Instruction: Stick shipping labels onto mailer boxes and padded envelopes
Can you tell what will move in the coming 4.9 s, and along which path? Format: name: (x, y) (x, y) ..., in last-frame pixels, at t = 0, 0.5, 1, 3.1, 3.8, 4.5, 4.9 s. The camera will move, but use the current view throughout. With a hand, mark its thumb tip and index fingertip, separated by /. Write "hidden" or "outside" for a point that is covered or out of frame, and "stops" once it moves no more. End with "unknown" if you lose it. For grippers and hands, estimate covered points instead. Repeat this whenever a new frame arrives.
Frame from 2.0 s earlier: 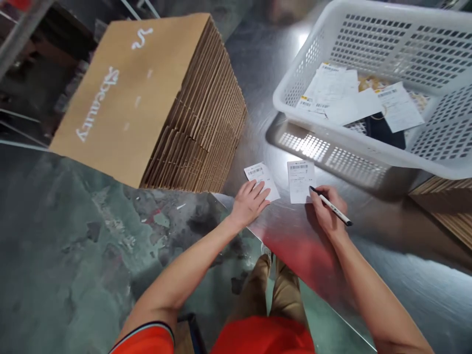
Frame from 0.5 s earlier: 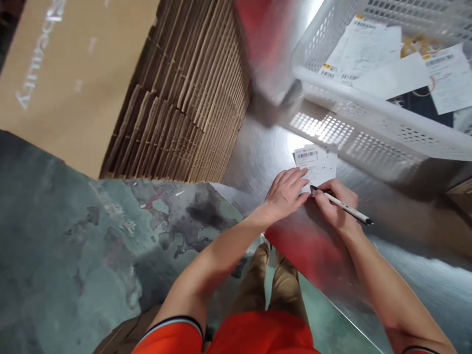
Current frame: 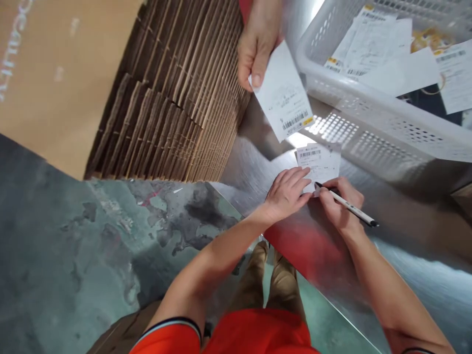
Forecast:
black and white marker pen: (347, 205) (353, 204) (353, 204) (365, 207) (348, 200) (338, 194) (337, 196)
white shipping label: (282, 91) (282, 91) (282, 91) (317, 168) stops
left hand: (311, 191)/(310, 184) (311, 191)/(312, 183) (311, 191)/(312, 183) (300, 162)/(291, 164) (312, 183)/(316, 161) (308, 181)/(315, 160) (308, 181)/(315, 162)
right hand: (322, 189)/(323, 193) (327, 186)/(326, 190) (328, 187)/(327, 190) (355, 179)/(355, 170) (328, 181)/(329, 174) (317, 178)/(315, 179) (318, 177)/(316, 179)

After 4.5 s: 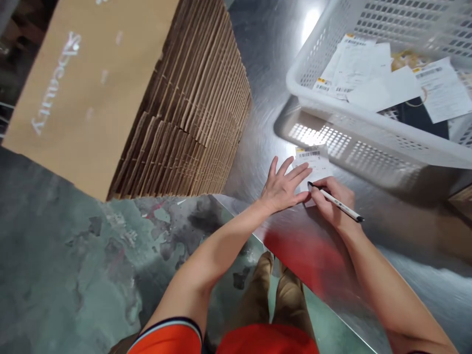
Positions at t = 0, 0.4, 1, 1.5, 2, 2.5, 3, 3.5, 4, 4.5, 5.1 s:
black and white marker pen: (336, 202) (334, 204) (358, 208) (344, 201) (343, 202) (345, 202) (350, 200) (351, 200) (351, 202) (368, 198) (318, 190)
white shipping label: (313, 174) (313, 175) (318, 182) (314, 174) (313, 175) (314, 174) (314, 174) (314, 174) (314, 174) (315, 176) (306, 168)
left hand: (306, 190)/(312, 170) (307, 190)/(312, 172) (315, 196)/(318, 173) (309, 191)/(314, 171) (309, 191)/(313, 172) (309, 191)/(313, 172) (309, 192)/(313, 172) (310, 192)/(313, 172) (310, 192)/(313, 172) (309, 190)/(312, 174) (306, 193)/(300, 174)
right hand: (314, 187)/(313, 188) (315, 186)/(314, 188) (335, 184)/(334, 182) (319, 186)/(320, 189) (319, 187)/(321, 190) (319, 187)/(320, 190) (324, 185)/(325, 187) (324, 185)/(326, 189) (325, 186)/(326, 188) (347, 176)/(354, 176) (325, 176)/(328, 168)

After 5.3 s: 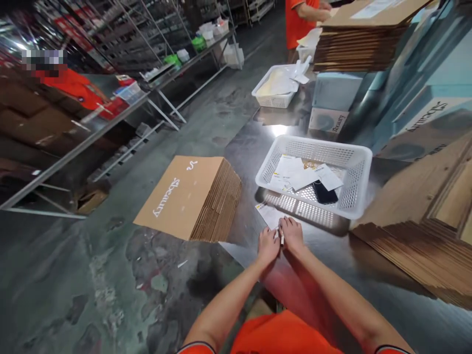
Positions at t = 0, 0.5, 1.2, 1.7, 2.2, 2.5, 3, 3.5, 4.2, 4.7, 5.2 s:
black and white marker pen: (282, 236) (299, 210) (315, 181) (307, 210) (298, 239) (300, 234) (312, 245) (304, 246) (304, 247) (306, 248) (308, 248)
white shipping label: (271, 217) (285, 236) (269, 218) stops
white shipping label: (303, 178) (303, 178) (299, 178) (277, 195) (274, 225) (287, 228) (290, 232) stops
left hand: (275, 237)/(276, 230) (280, 243)/(279, 226) (274, 193)/(274, 190) (273, 204)/(269, 203) (283, 240)/(282, 242) (273, 247)/(274, 244) (284, 241)/(286, 225) stops
right hand: (281, 226)/(279, 221) (294, 193)/(292, 190) (301, 174)/(305, 178) (288, 205)/(293, 201) (282, 231)/(286, 229) (296, 230)/(295, 228) (298, 233)/(294, 227) (291, 239)/(292, 242) (292, 238)/(293, 241) stops

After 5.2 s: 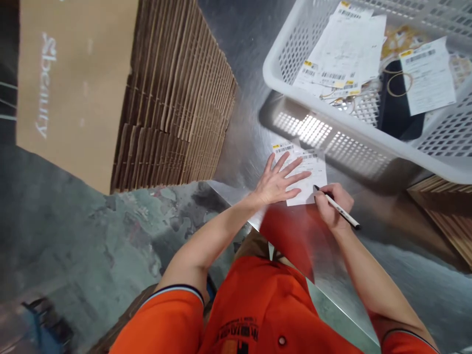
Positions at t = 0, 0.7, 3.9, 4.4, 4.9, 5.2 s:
black and white marker pen: (337, 207) (320, 196) hidden hidden hidden hidden
white shipping label: (308, 177) (304, 177) (278, 94) (281, 55) hidden hidden
bunch of white shipping labels: (344, 50) (344, 50) (342, 49) outside outside outside
left hand: (298, 188)/(309, 172) (293, 186)/(307, 169) (280, 79)/(273, 85) (290, 53)/(289, 44) outside outside
right hand: (319, 191)/(319, 195) (317, 180)/(317, 169) (343, 51)/(347, 53) outside (416, 13)/(410, 43) (458, 34)/(438, 51)

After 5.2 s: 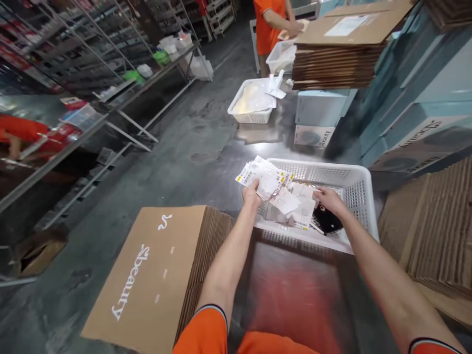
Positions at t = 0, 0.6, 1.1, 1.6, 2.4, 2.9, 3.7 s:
bunch of white shipping labels: (274, 189) (275, 198) (284, 224) (301, 306) (302, 303) (289, 287) (294, 312)
left hand: (259, 178)/(255, 174) (250, 190)/(245, 184) (269, 223)/(268, 217) (270, 303)/(273, 271) (284, 301)/(281, 289) (269, 290)/(261, 268) (282, 316)/(300, 333)
right hand: (315, 192)/(314, 194) (311, 203)/(309, 206) (300, 233)/(296, 220) (320, 308)/(307, 289) (320, 278)/(323, 281) (342, 275)/(343, 275) (320, 325)/(321, 328)

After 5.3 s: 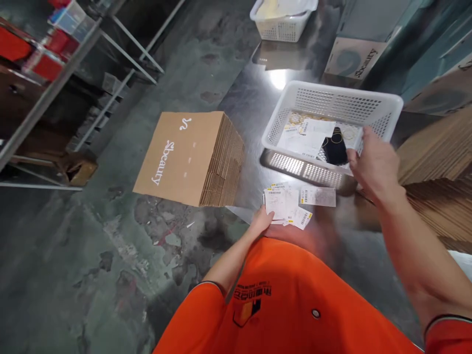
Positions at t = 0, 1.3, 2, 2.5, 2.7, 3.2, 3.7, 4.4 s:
bunch of white shipping labels: hidden (287, 204) (272, 207) (272, 210) (272, 211) (272, 208) (263, 211) (262, 219)
right hand: (339, 156)/(345, 142) (307, 201)/(304, 203) (280, 188)/(282, 179) (273, 196)/(272, 187) (285, 200)/(287, 194) (279, 203)/(280, 207) (263, 209)/(265, 212) (244, 204)/(240, 197)

